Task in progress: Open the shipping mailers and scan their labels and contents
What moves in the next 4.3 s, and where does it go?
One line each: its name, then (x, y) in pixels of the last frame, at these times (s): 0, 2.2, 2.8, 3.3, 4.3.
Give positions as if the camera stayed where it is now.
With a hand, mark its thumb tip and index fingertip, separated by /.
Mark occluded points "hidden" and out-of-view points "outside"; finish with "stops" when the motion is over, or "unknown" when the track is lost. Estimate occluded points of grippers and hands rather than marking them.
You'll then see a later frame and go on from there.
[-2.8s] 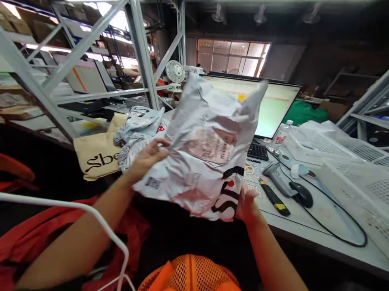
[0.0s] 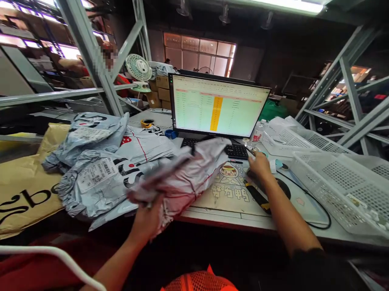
white SF poly mailer: (181, 179) (199, 194) (199, 199) (198, 203) (198, 199)
gray barcode scanner: (255, 158) hidden (260, 179) stops
black and yellow utility knife: (258, 198) (219, 194) (229, 186) (246, 191) (256, 201)
left hand: (165, 197)/(169, 191) (193, 180)/(197, 180) (194, 187)/(195, 189) (204, 191)/(200, 189) (181, 146)/(174, 148)
right hand: (250, 158)/(252, 153) (224, 198)/(221, 184) (232, 190)/(233, 181) (240, 193)/(240, 184) (220, 239)/(226, 248)

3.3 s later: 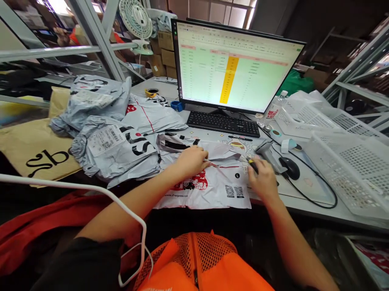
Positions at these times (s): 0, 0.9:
black and yellow utility knife: (253, 166) (263, 175)
left hand: (210, 163)/(206, 161) (187, 115)/(180, 118)
right hand: (247, 167)/(247, 160) (223, 205)/(228, 213)

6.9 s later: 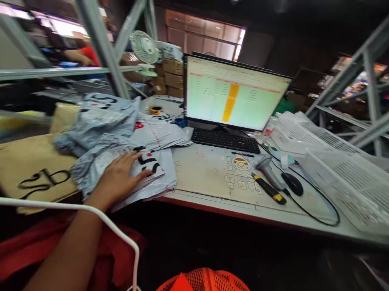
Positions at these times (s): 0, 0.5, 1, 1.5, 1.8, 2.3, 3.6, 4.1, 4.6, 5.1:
gray SF poly mailer: (102, 120) (100, 115) (198, 88) (217, 188) (214, 183) (215, 183) (217, 181) (217, 181) (217, 181) (253, 175)
gray barcode scanner: (269, 171) (269, 171) (269, 171) (269, 171) (269, 171) (270, 166) (271, 162) stops
left hand: (147, 167)/(142, 153) (104, 120)/(92, 118) (155, 124)/(161, 111) (221, 212)/(216, 180) (215, 205)/(204, 178) (260, 223)/(249, 194) (223, 211)/(230, 188) (223, 212)/(230, 188) (218, 209)/(229, 189) (217, 154)/(217, 153)

